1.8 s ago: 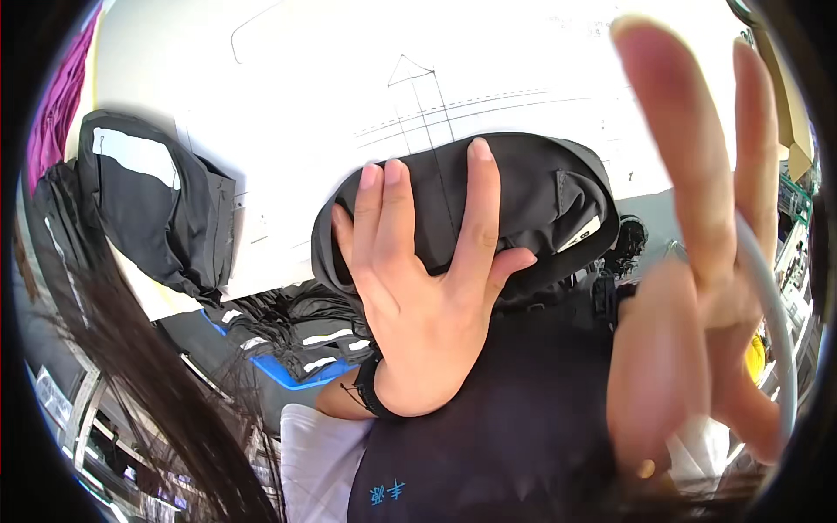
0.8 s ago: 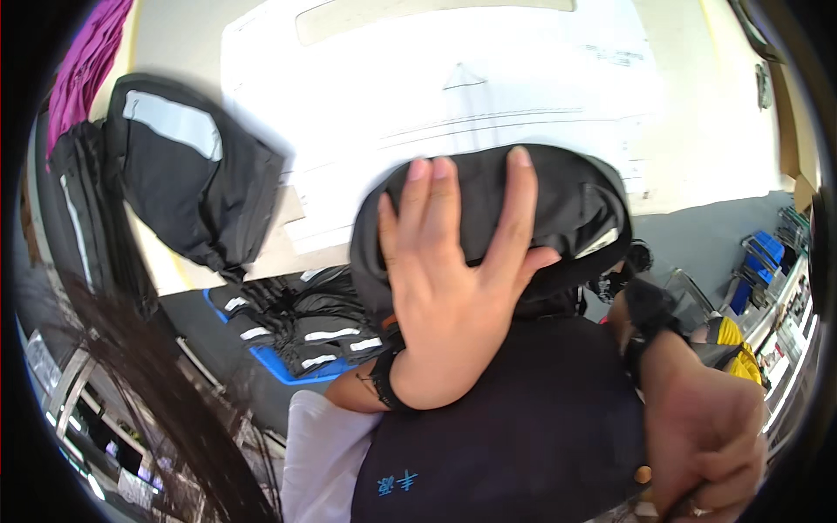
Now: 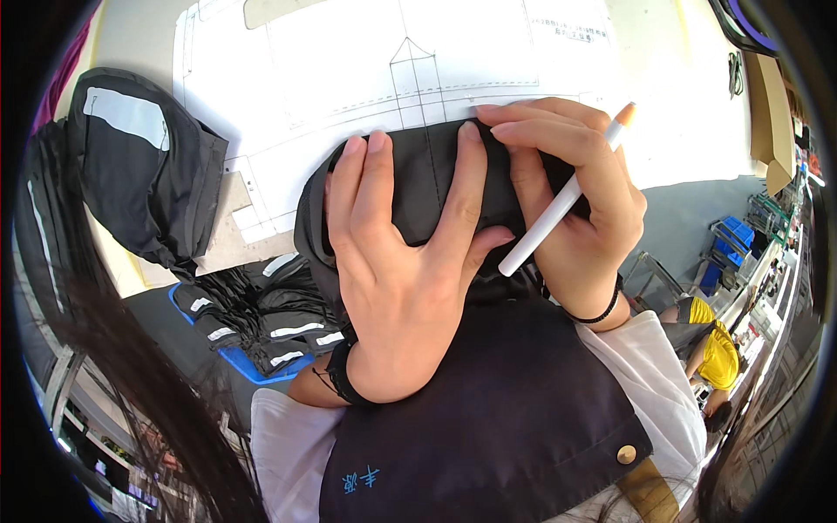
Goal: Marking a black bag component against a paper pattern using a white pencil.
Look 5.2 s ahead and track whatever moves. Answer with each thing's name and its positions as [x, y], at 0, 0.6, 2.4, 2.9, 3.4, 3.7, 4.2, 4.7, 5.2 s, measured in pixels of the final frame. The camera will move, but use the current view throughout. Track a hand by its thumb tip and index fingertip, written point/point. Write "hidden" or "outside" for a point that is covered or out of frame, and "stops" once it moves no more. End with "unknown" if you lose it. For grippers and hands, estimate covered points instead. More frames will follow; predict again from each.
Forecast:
white marking pencil: [568, 194] [569, 193] [528, 126] [516, 121] [522, 124] [566, 149] [578, 134] stops
black bag piece with grey strip: [438, 209] [439, 206] [422, 216] [422, 215] [421, 214] [422, 210] [425, 212] stops
left hand: [501, 220]/[469, 149] [505, 220]/[472, 146] [505, 212]/[481, 167] unknown
right hand: [515, 134]/[515, 125] [520, 140]/[519, 136] [432, 72]/[467, 113] [424, 59]/[446, 108] [425, 66]/[459, 114] [572, 38]/[527, 121] [507, 59]/[532, 122] [489, 70]/[517, 121] [488, 69]/[516, 123]

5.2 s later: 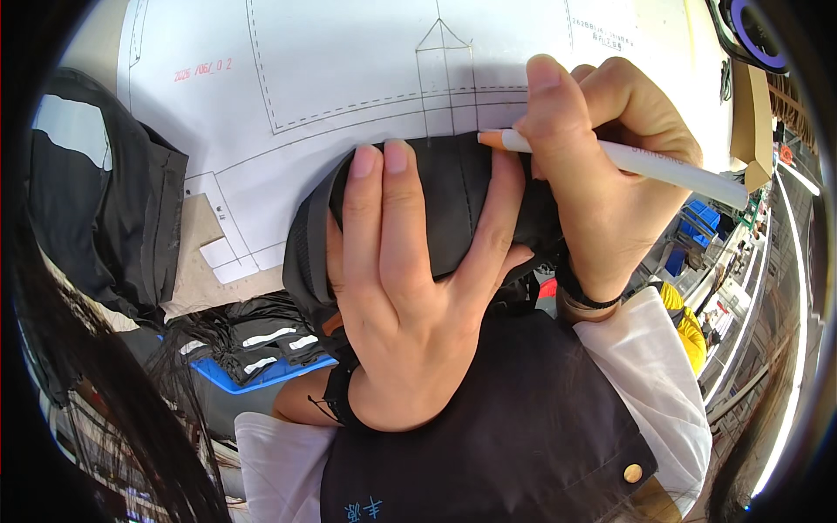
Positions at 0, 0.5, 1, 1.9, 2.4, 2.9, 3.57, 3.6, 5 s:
white marking pencil: [615, 157] [662, 153] [690, 194] [615, 317] [663, 431] [648, 411] [584, 308] [585, 304] [570, 184]
black bag piece with grey strip: [434, 229] [440, 224] [498, 258] [455, 493] [579, 458] [538, 468] [461, 370] [463, 370] [464, 241]
left hand: [516, 240]/[496, 170] [518, 244]/[502, 159] [431, 222]/[394, 189] outside [502, 381]/[479, 465] [492, 469]/outside [372, 340]/[375, 328] [363, 334]/[372, 322] [576, 372]/[514, 212]
right hand: [527, 73]/[549, 137] [699, 50]/[619, 104] [708, 110]/[668, 95] [577, 290]/[622, 275] [599, 432]/[662, 430] [569, 407]/[642, 416] [510, 291]/[525, 281] [510, 284]/[526, 274] [475, 150]/[557, 167]

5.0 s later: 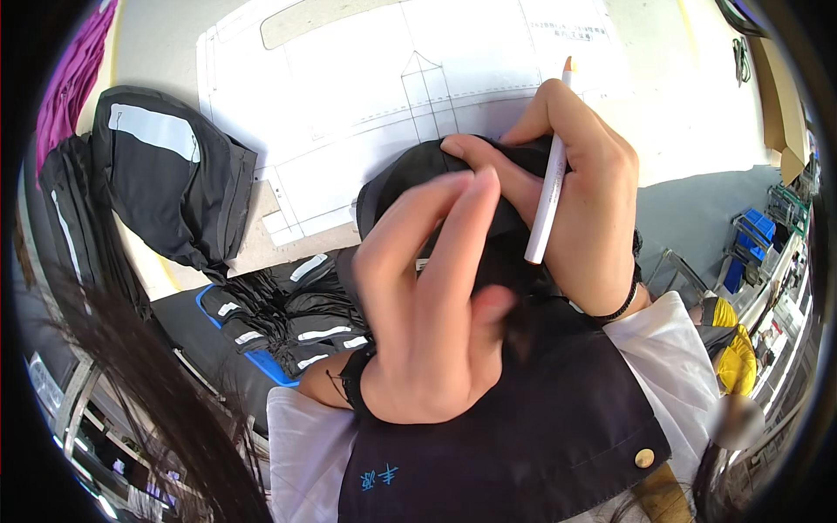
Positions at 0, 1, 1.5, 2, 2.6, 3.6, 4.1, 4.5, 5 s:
white marking pencil: [555, 165] [587, 157] [597, 160] [603, 160] [608, 160] [551, 146] [544, 142] [533, 137] [534, 135]
left hand: [532, 312]/[463, 173] [553, 250]/[477, 155] [559, 247]/[481, 155] [558, 248]/[485, 155] [560, 248]/[485, 157] [532, 217]/[483, 167] [545, 227]/[490, 169] [543, 220]/[498, 177] [542, 218]/[496, 178]
right hand: [473, 144]/[538, 150] [519, 123]/[544, 125] [526, 121]/[550, 122] [530, 124]/[551, 122] [532, 127]/[552, 122] [436, 106]/[468, 116] [469, 75]/[496, 125] [445, 91]/[480, 129] [453, 89]/[484, 124]

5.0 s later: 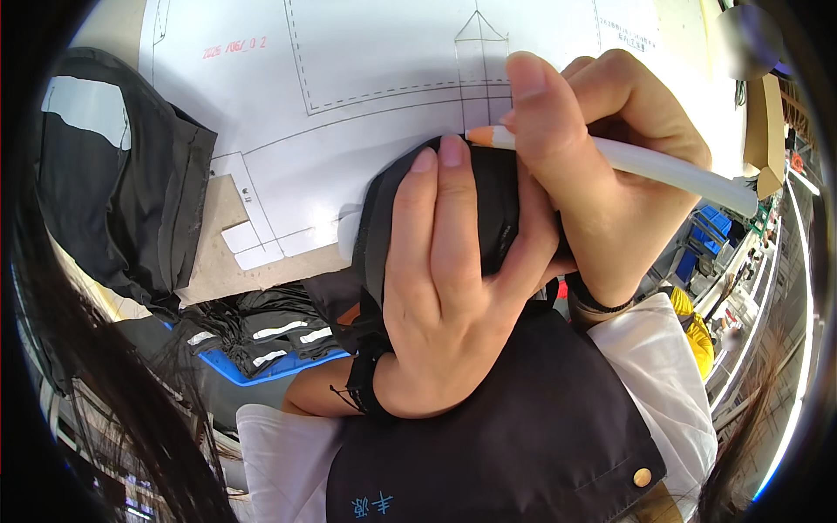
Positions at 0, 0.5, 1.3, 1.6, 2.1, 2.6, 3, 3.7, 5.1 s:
white marking pencil: [617, 154] [621, 156] [663, 175] [652, 164] [645, 160] [657, 169] [649, 186] [614, 163] [601, 225]
black bag piece with grey strip: [471, 222] [472, 223] [474, 219] [481, 217] [470, 219] [474, 215] [469, 218] [463, 222] [510, 205]
left hand: [572, 233]/[526, 183] [576, 231]/[523, 179] [582, 247]/[526, 165] [582, 246]/[529, 166] [576, 244]/[514, 172] [573, 241]/[526, 166] [551, 228]/[521, 179] [554, 227]/[525, 185] [438, 241]/[391, 134]
right hand: [523, 73]/[550, 125] [499, 91]/[534, 135] [692, 77]/[619, 117] [619, 99]/[598, 136] [585, 62]/[580, 131] [638, 63]/[609, 137] [704, 93]/[610, 147] [517, 51]/[545, 127] [550, 206]/[604, 157]

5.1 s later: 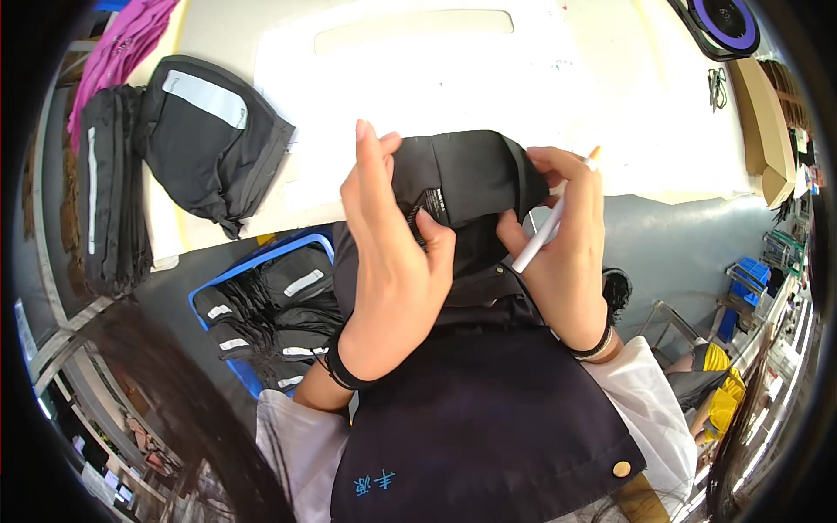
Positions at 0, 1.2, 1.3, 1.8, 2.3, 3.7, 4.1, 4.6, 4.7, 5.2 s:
white marking pencil: [557, 214] [731, 102] [734, 60] outside outside [457, 205] [521, 252] [556, 248] [605, 208] [624, 240]
black bag piece with grey strip: [464, 190] hidden hidden outside outside hidden hidden hidden hidden hidden
black bag piece with grey strip: [212, 141] [212, 141] [212, 141] [212, 141] [205, 141] [334, 202] [398, 254] [417, 259] [427, 242] [431, 227]
right hand: [518, 208]/[539, 153] [720, 33]/[703, 19] [715, 0]/[696, 1] unknown

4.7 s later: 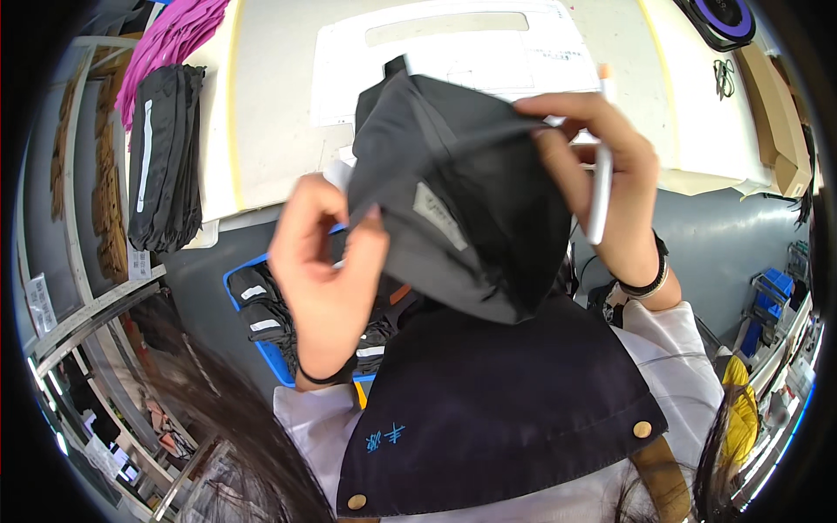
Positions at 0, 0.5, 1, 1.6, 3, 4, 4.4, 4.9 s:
white marking pencil: [603, 160] [615, 173] [578, 192] [571, 113] [589, 108] [595, 137] stops
black bag piece with grey strip: [458, 194] [462, 172] [473, 233] [461, 172] [470, 166] [473, 170] [479, 170] [481, 172]
left hand: [371, 219]/[349, 218] [348, 167]/[364, 144] [411, 198]/[407, 196] [420, 131]/[401, 129] [526, 201]/[481, 126] [538, 193]/[499, 137] [525, 199]/[509, 134] [529, 205]/[508, 126]
right hand: [545, 137]/[526, 109] [549, 133]/[539, 123] [521, 173]/[526, 160] [498, 126]/[545, 126] [525, 119]/[544, 111] [538, 124]/[557, 122] stops

